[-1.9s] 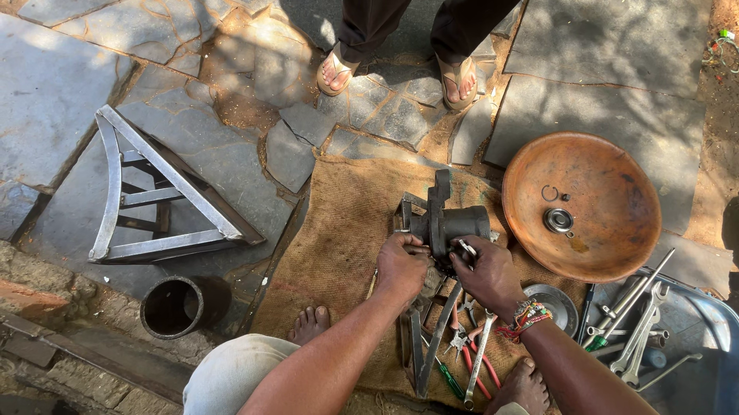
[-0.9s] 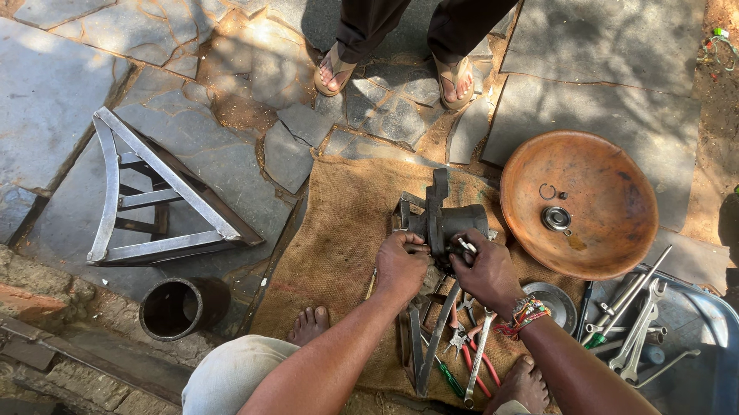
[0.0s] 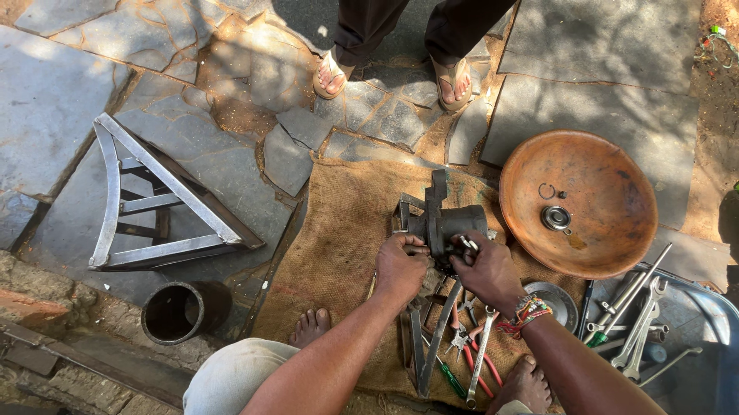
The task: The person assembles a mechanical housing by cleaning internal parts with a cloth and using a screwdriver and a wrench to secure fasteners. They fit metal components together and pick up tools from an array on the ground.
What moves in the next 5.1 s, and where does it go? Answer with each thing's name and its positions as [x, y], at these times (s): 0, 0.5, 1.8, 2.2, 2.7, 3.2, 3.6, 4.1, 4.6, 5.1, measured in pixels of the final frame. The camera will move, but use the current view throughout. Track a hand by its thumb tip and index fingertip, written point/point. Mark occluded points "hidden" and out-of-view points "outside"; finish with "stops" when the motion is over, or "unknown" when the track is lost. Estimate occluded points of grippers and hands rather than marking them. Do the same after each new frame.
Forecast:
small open-ended wrench: [469, 243] [466, 243] [465, 244] [463, 244] [464, 244] [469, 242] [462, 247] [466, 245] [466, 245] [456, 252]

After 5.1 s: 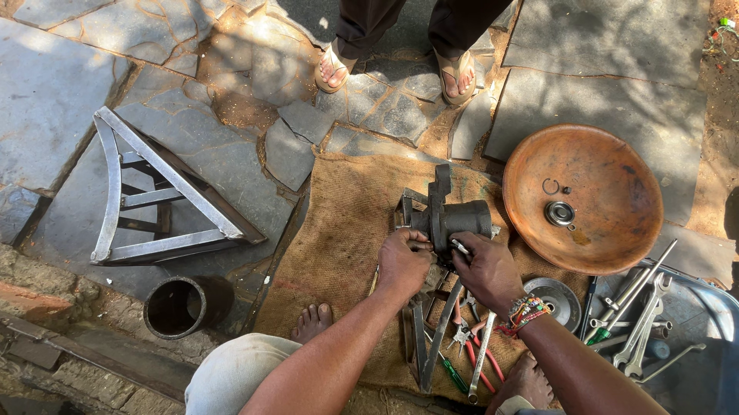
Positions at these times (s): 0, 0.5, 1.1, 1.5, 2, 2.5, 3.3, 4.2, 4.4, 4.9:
black metal housing: [449, 217] [449, 217] [484, 218] stops
small open-ended wrench: [460, 247] [465, 241] [509, 242] [549, 274] [557, 309] [554, 343] [579, 341] stops
small metal bolt: hidden hidden [470, 235] [490, 250] [468, 235] [465, 256] [493, 281] hidden hidden [512, 242]
grey cleaning cloth: hidden hidden hidden hidden [455, 291] [455, 291] hidden [504, 269] [490, 274] [442, 203]
left hand: [426, 259]/[423, 240] [427, 261]/[425, 242] [465, 249]/[464, 235] [485, 268]/[493, 260] [462, 251]/[461, 236] [471, 263]/[466, 247] [495, 296]/[493, 254] [493, 277]/[491, 259] [489, 251]/[488, 252] [436, 180]/[436, 165]
right hand: [454, 253]/[452, 235] [461, 250]/[457, 238] [479, 244]/[475, 240] [500, 259]/[494, 253] [530, 278]/[522, 282] [531, 320]/[527, 315] [515, 293]/[510, 272] [499, 274]/[484, 271] [494, 269]/[478, 269] [515, 259]/[511, 253]

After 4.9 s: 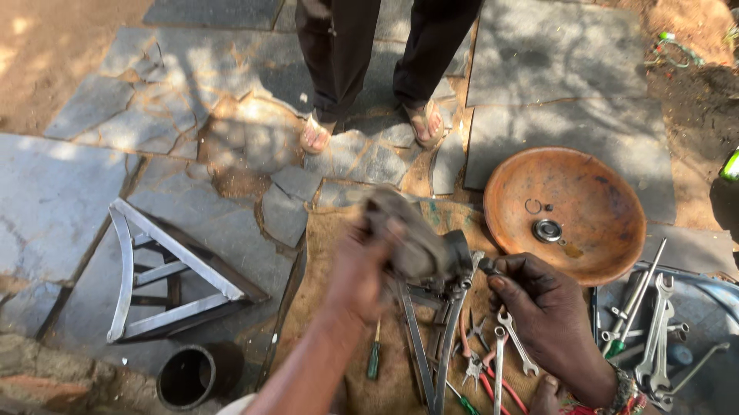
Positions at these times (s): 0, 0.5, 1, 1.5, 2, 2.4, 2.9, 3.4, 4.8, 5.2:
small metal bolt: [487, 265] [494, 271] [501, 277] [498, 285] [495, 294] [497, 287] [499, 278] hidden [492, 290] [499, 287]
grey cleaning cloth: [410, 240] [468, 293] [386, 223] [469, 290] [454, 275] [471, 305] [452, 268] [469, 306] [445, 290] [450, 337]
left hand: [401, 220]/[401, 207] [459, 267]/[460, 271] [398, 224]/[394, 207] [480, 270]/[482, 268] [455, 258]/[458, 253] [478, 277]/[485, 280] [458, 281]/[467, 270] [470, 314]/[473, 289] [452, 287]/[447, 254] [469, 306]/[462, 295]
right hand: [493, 281]/[489, 276] [485, 304]/[475, 285] [511, 285]/[501, 274] [491, 299]/[484, 284] [504, 300]/[490, 285] [495, 303]/[490, 292] [507, 294]/[504, 274] [499, 301]/[485, 297] [500, 302]/[494, 281] [516, 290]/[511, 275]

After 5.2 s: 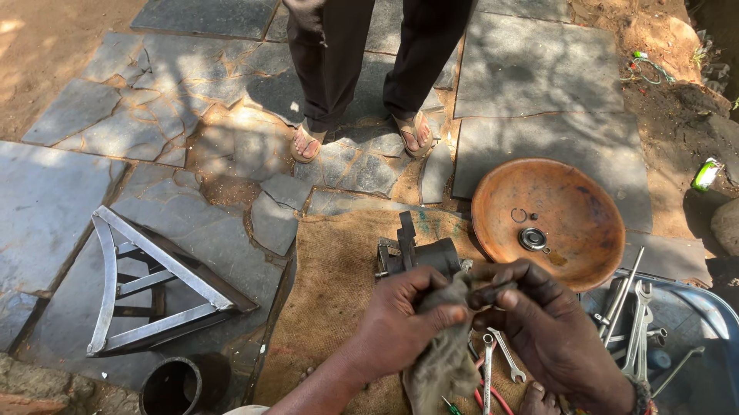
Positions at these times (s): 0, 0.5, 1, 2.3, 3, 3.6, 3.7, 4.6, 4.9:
small metal bolt: [490, 294] [480, 286] [476, 296] [469, 304] [470, 288] [468, 283] [468, 284] [476, 276] [478, 273]
grey cleaning cloth: [442, 344] [443, 320] [453, 333] [453, 337] [450, 331] [449, 314] [449, 317] [450, 316] [418, 293]
left hand: [460, 312]/[454, 302] [450, 299]/[450, 275] [463, 306]/[459, 286] [467, 320]/[461, 305] [458, 298]/[459, 276] [453, 293]/[457, 277] [456, 297]/[459, 279] [457, 302]/[459, 291] [406, 247]/[399, 243]
right hand: [506, 297]/[500, 282] [488, 302]/[480, 274] [484, 311]/[481, 287] [475, 296]/[481, 321] [479, 306]/[475, 283] [475, 298]/[471, 282] [469, 293]/[470, 291] [470, 287]/[462, 305] [491, 290]/[488, 265]

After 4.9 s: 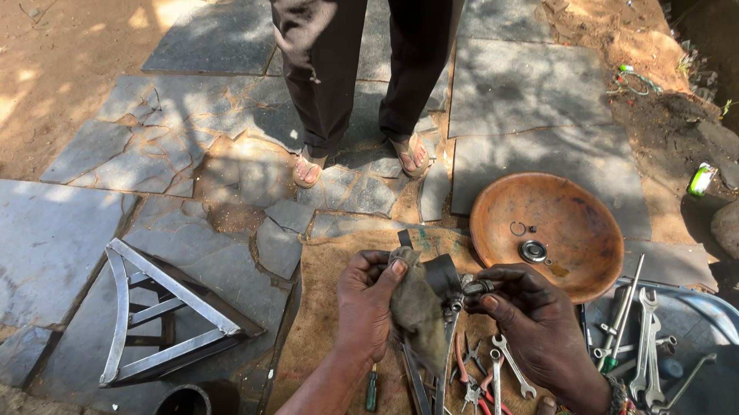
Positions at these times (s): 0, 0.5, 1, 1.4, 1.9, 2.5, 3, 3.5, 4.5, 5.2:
black metal housing: [436, 274] [436, 274] [436, 274] [436, 274] [436, 274] [410, 288] [382, 291] [419, 315] [426, 292] [436, 290]
grey cleaning cloth: [418, 309] [421, 310] [369, 293] [382, 299] [371, 303] [368, 315] [376, 348] [393, 374] [419, 368] [431, 374]
left hand: [404, 265]/[398, 261] [408, 273]/[398, 269] [355, 267]/[347, 260] [362, 277]/[356, 273] [349, 273]/[342, 268] [370, 267]/[361, 264] [375, 280]/[378, 292] [397, 297]/[410, 316] [415, 319]/[403, 309] [433, 332]/[400, 305]
right hand: [489, 303]/[484, 279] [505, 300]/[499, 277] [546, 285]/[544, 284] [542, 291]/[541, 293] [502, 244]/[502, 242] [395, 236]/[410, 232] [379, 289]/[391, 271] [398, 340]/[393, 313] [454, 271]/[445, 269] [467, 280]/[466, 274]

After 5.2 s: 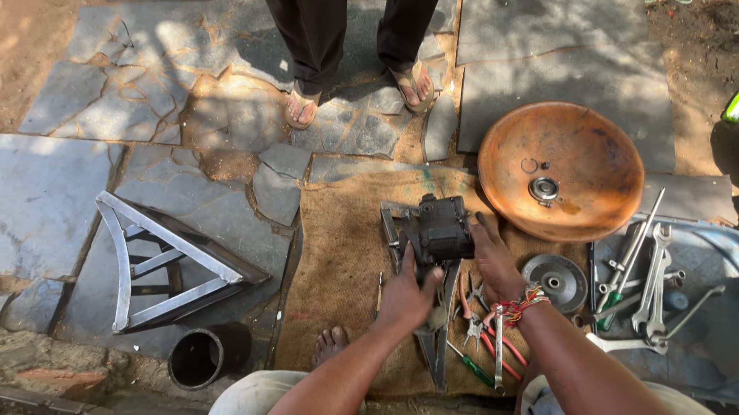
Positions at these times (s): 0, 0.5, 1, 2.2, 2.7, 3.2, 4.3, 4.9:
black metal housing: [440, 231] [443, 235] [440, 236] [454, 226] [449, 228] [452, 225] [455, 231] [455, 231]
grey cleaning cloth: [434, 314] [420, 305] stops
long ring spanner: [499, 348] [499, 348] [499, 331] [443, 306] [459, 285] [458, 298] [471, 278] [479, 279]
left hand: [437, 272]/[403, 247] [415, 244]/[397, 209] [421, 285]/[396, 213] [429, 218]/[417, 203] [430, 234]/[418, 223] [448, 212]/[420, 186] [461, 203]/[439, 191] [458, 200]/[434, 192]
right hand: [473, 219]/[472, 213] [512, 299]/[519, 308] [488, 306]/[491, 311] [461, 299]/[465, 263] [478, 298]/[477, 269] [477, 309]/[484, 270] [515, 329]/[499, 284] [499, 318]/[508, 268]

